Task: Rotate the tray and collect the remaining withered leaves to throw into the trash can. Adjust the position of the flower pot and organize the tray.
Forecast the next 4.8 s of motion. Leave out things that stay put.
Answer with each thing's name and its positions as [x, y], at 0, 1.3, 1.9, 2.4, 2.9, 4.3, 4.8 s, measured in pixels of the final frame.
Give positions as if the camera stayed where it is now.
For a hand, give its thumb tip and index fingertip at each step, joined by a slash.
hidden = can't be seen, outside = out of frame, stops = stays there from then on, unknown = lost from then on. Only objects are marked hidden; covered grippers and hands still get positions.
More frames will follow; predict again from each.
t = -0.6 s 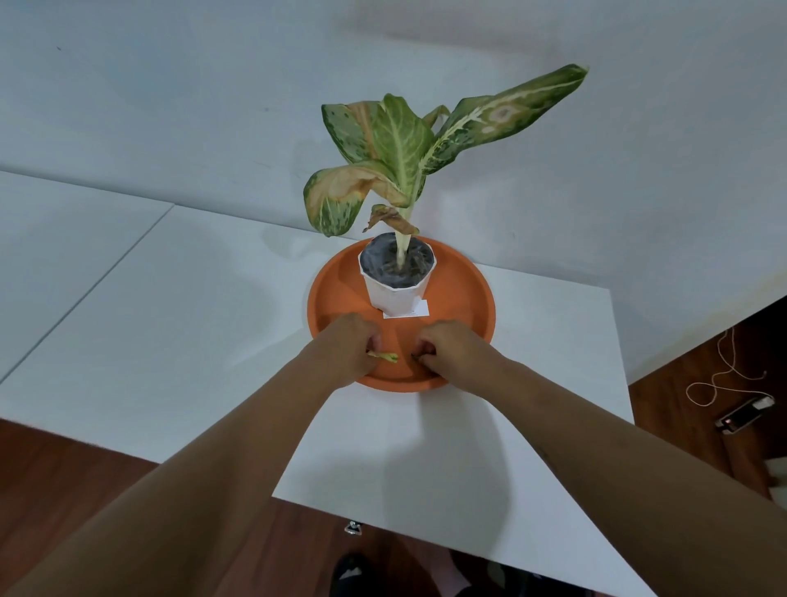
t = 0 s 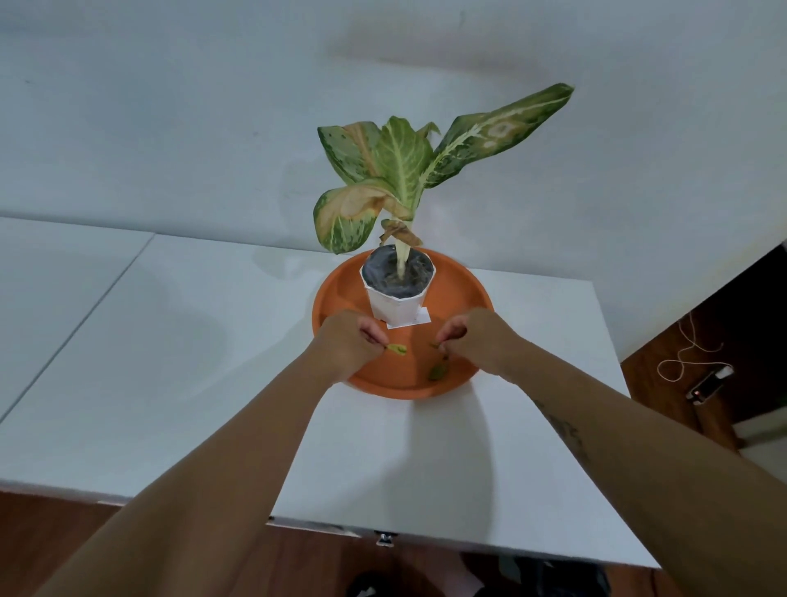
yellow-green leaf scrap: [396, 348] [572, 389] [742, 474] [654, 525] [580, 542] hidden hidden
dark green withered leaf scrap: [439, 366] [602, 382] [763, 483] [684, 530] [589, 553] hidden hidden
left hand: [379, 346]/[388, 343] [559, 404]/[564, 394] [738, 491]/[731, 479] [647, 536]/[651, 531] [579, 550]/[571, 540] [536, 375]/[531, 385] [386, 382]/[340, 304]
right hand: [443, 346]/[436, 345] [604, 385]/[600, 381] [760, 482]/[763, 481] [682, 528]/[688, 529] [589, 555]/[585, 539] [597, 378]/[597, 379] [394, 315]/[428, 261]

